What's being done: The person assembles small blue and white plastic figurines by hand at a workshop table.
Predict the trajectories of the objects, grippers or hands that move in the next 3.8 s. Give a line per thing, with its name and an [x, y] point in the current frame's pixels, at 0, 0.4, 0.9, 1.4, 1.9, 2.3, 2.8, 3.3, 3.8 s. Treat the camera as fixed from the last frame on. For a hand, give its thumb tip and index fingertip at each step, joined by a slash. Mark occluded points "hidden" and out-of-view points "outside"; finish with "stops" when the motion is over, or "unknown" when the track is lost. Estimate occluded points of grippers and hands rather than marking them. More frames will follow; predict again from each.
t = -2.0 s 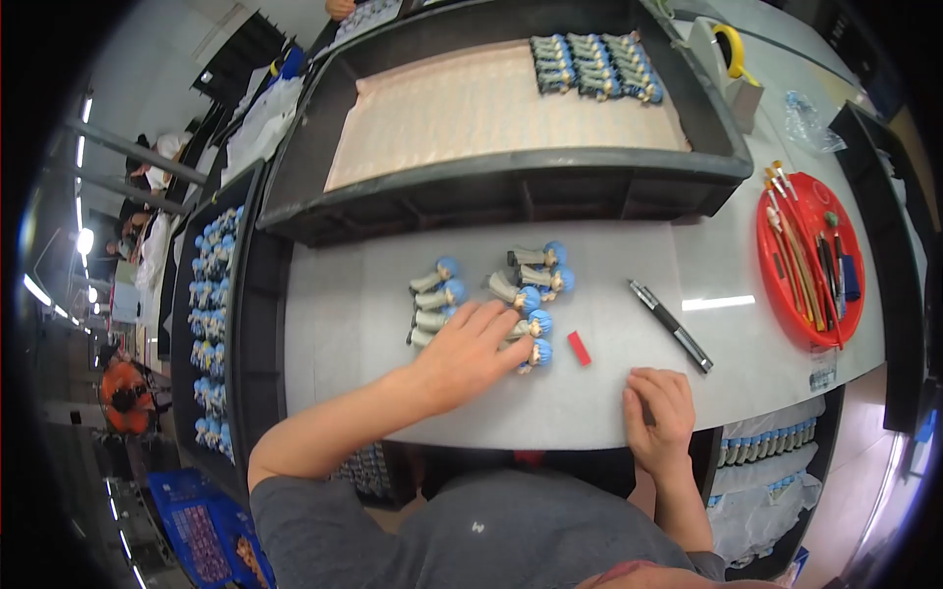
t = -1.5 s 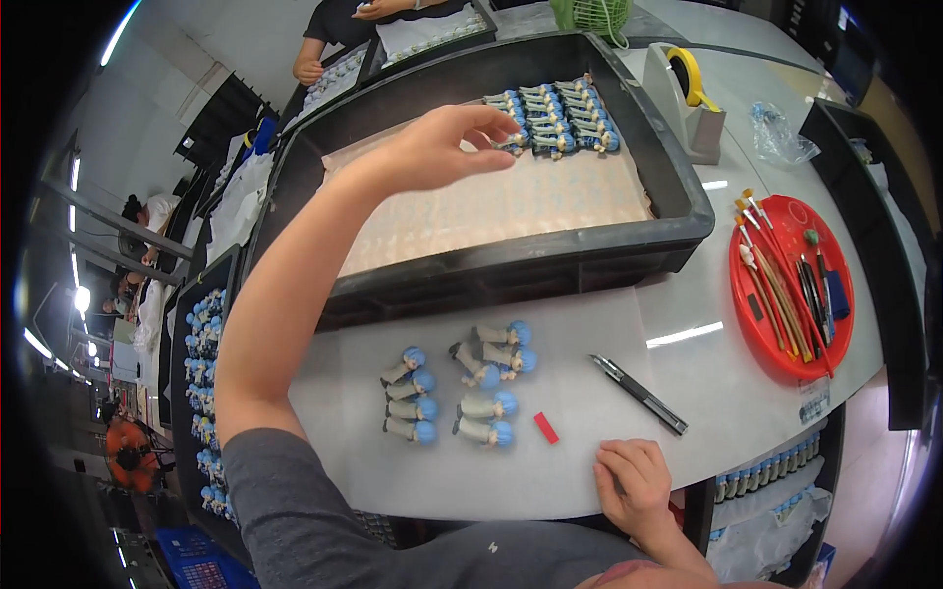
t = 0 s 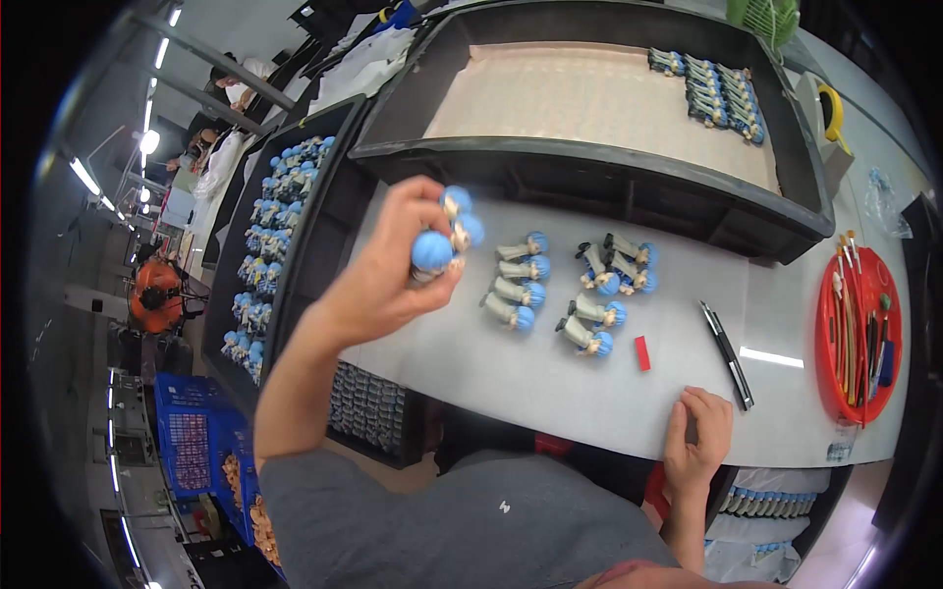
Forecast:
blue-haired figurine in white coat: [430, 256] [488, 243] [492, 373] [550, 365] [558, 365] [556, 367] [560, 365] [558, 366] [551, 367]
pair of blue-haired figurines: [460, 219] [476, 256] [464, 249] stops
left hand: [451, 261]/[451, 221] [489, 259]/[477, 229] [485, 389]/[503, 340] [513, 347]/[547, 326] [524, 348]/[549, 333] [526, 349]/[546, 329] [528, 357]/[545, 331] [534, 374]/[547, 335] [530, 382]/[543, 337]
right hand: [683, 407]/[688, 398] [684, 396]/[687, 389] [689, 401]/[696, 389] [550, 397]/[558, 365] [552, 397]/[564, 367] [550, 403]/[571, 366] [551, 402]/[575, 361] [557, 400]/[580, 359] [559, 397]/[580, 357]

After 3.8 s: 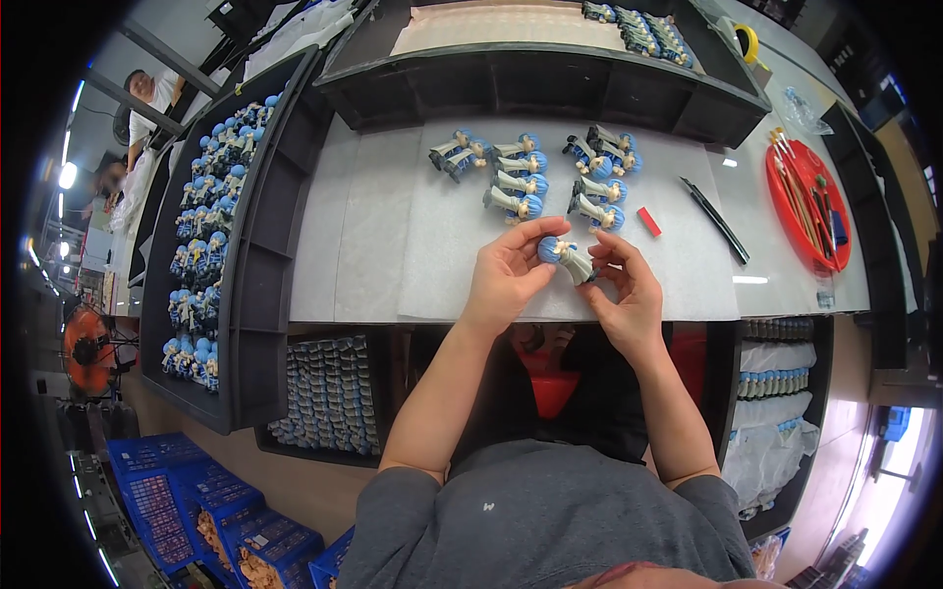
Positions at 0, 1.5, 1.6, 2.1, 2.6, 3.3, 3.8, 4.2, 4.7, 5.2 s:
blue-haired figurine in white coat: [566, 258] [595, 277] [597, 275] [593, 265] [590, 267] [589, 269] [594, 265] stops
small red block: [648, 221] [637, 268] [636, 270] [623, 255] [608, 243] [609, 247] [610, 249] [606, 263] [609, 249] [625, 242]
left hand: [554, 271]/[560, 219] [596, 304]/[579, 270] [597, 306]/[583, 272] [596, 293]/[587, 257] [595, 290]/[587, 260] stops
right hand: [581, 287]/[598, 234] [639, 273]/[643, 258] [639, 274]/[643, 258] [625, 257]/[633, 238] [615, 250]/[623, 230] [623, 246]/[624, 225] [620, 248]/[629, 235] [620, 254]/[631, 241] [620, 249]/[629, 240] [631, 243]/[640, 234]

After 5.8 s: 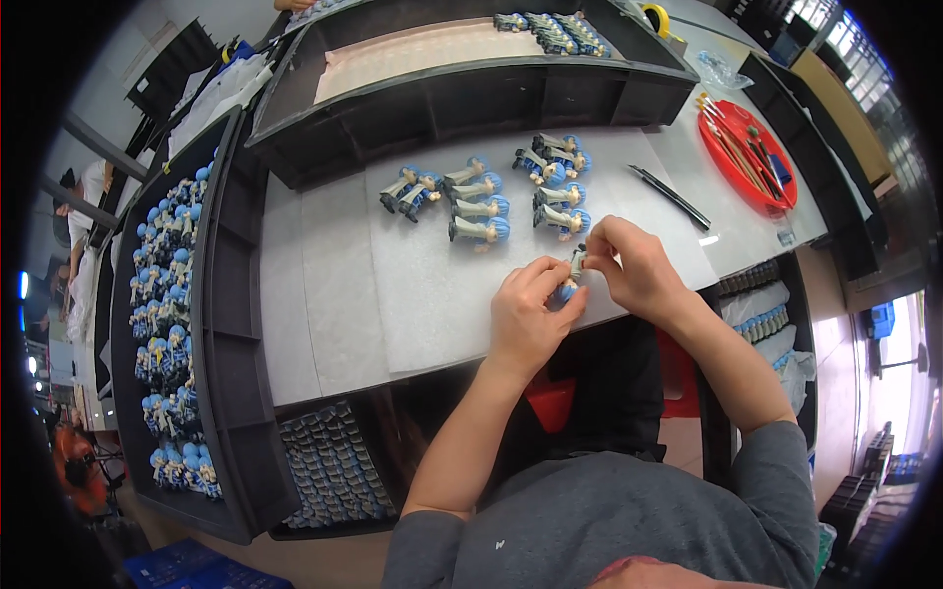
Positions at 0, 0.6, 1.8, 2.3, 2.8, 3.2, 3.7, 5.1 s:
blue-haired figurine in white coat: [573, 272] [574, 278] [779, 288] [750, 476] [717, 483] [716, 484] [710, 482] hidden
small red block: [585, 262] [597, 247] [620, 217] stops
left hand: [581, 296]/[569, 272] [580, 297]/[570, 274] [517, 295]/[515, 261] [516, 280]/[515, 261] [507, 276]/[504, 261] [514, 275]/[512, 263] [508, 273]/[507, 261] [527, 294]/[529, 283]
right hand: [596, 254]/[609, 243] [604, 247]/[615, 240] [776, 307]/[797, 274] [747, 483]/[755, 474] [713, 491]/[725, 482] [712, 492]/[721, 486] [707, 489]/[715, 482] [758, 367]/[772, 362]

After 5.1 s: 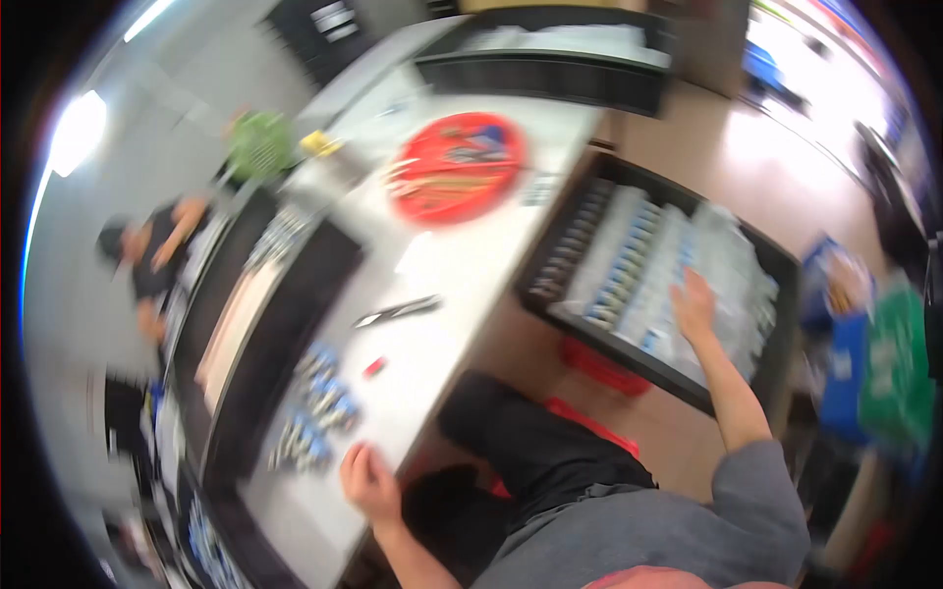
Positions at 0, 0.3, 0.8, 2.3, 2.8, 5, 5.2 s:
blue-haired figurine in white coat: [339, 414] [339, 414] [339, 414] [339, 414] [339, 414] [358, 451] [356, 445]
left hand: [368, 461]/[364, 454] [378, 447]/[373, 441] [381, 440]/[376, 436] outside [315, 564]/[286, 545] [368, 455]/[348, 429] [356, 451]/[338, 431]
right hand: [671, 284]/[682, 265] [535, 333]/[527, 306] [371, 359]/[362, 340] [375, 367]/[368, 359] [380, 362]/[374, 352] [366, 437]/[335, 440] [365, 432]/[342, 418]

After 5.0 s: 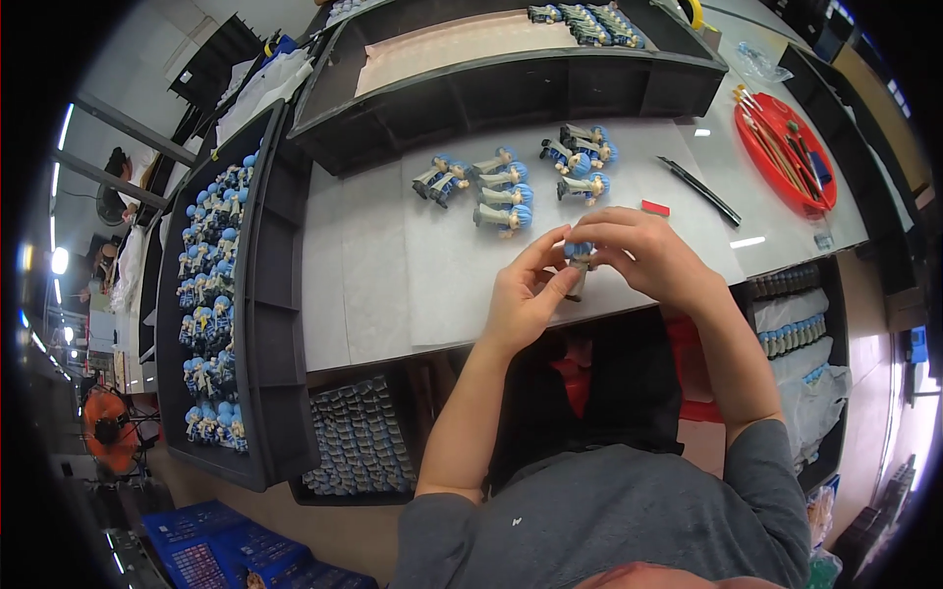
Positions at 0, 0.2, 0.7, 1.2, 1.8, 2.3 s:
left hand: [573, 276]/[570, 233] [559, 261]/[555, 224] [564, 257]/[567, 230] [556, 260]/[554, 234] [554, 262]/[555, 230] [560, 255]/[561, 252]
right hand: [597, 259]/[572, 232] [590, 252]/[584, 218] [585, 273]/[582, 230] [581, 284]/[585, 226] [585, 277]/[583, 235] [608, 245]/[586, 239]

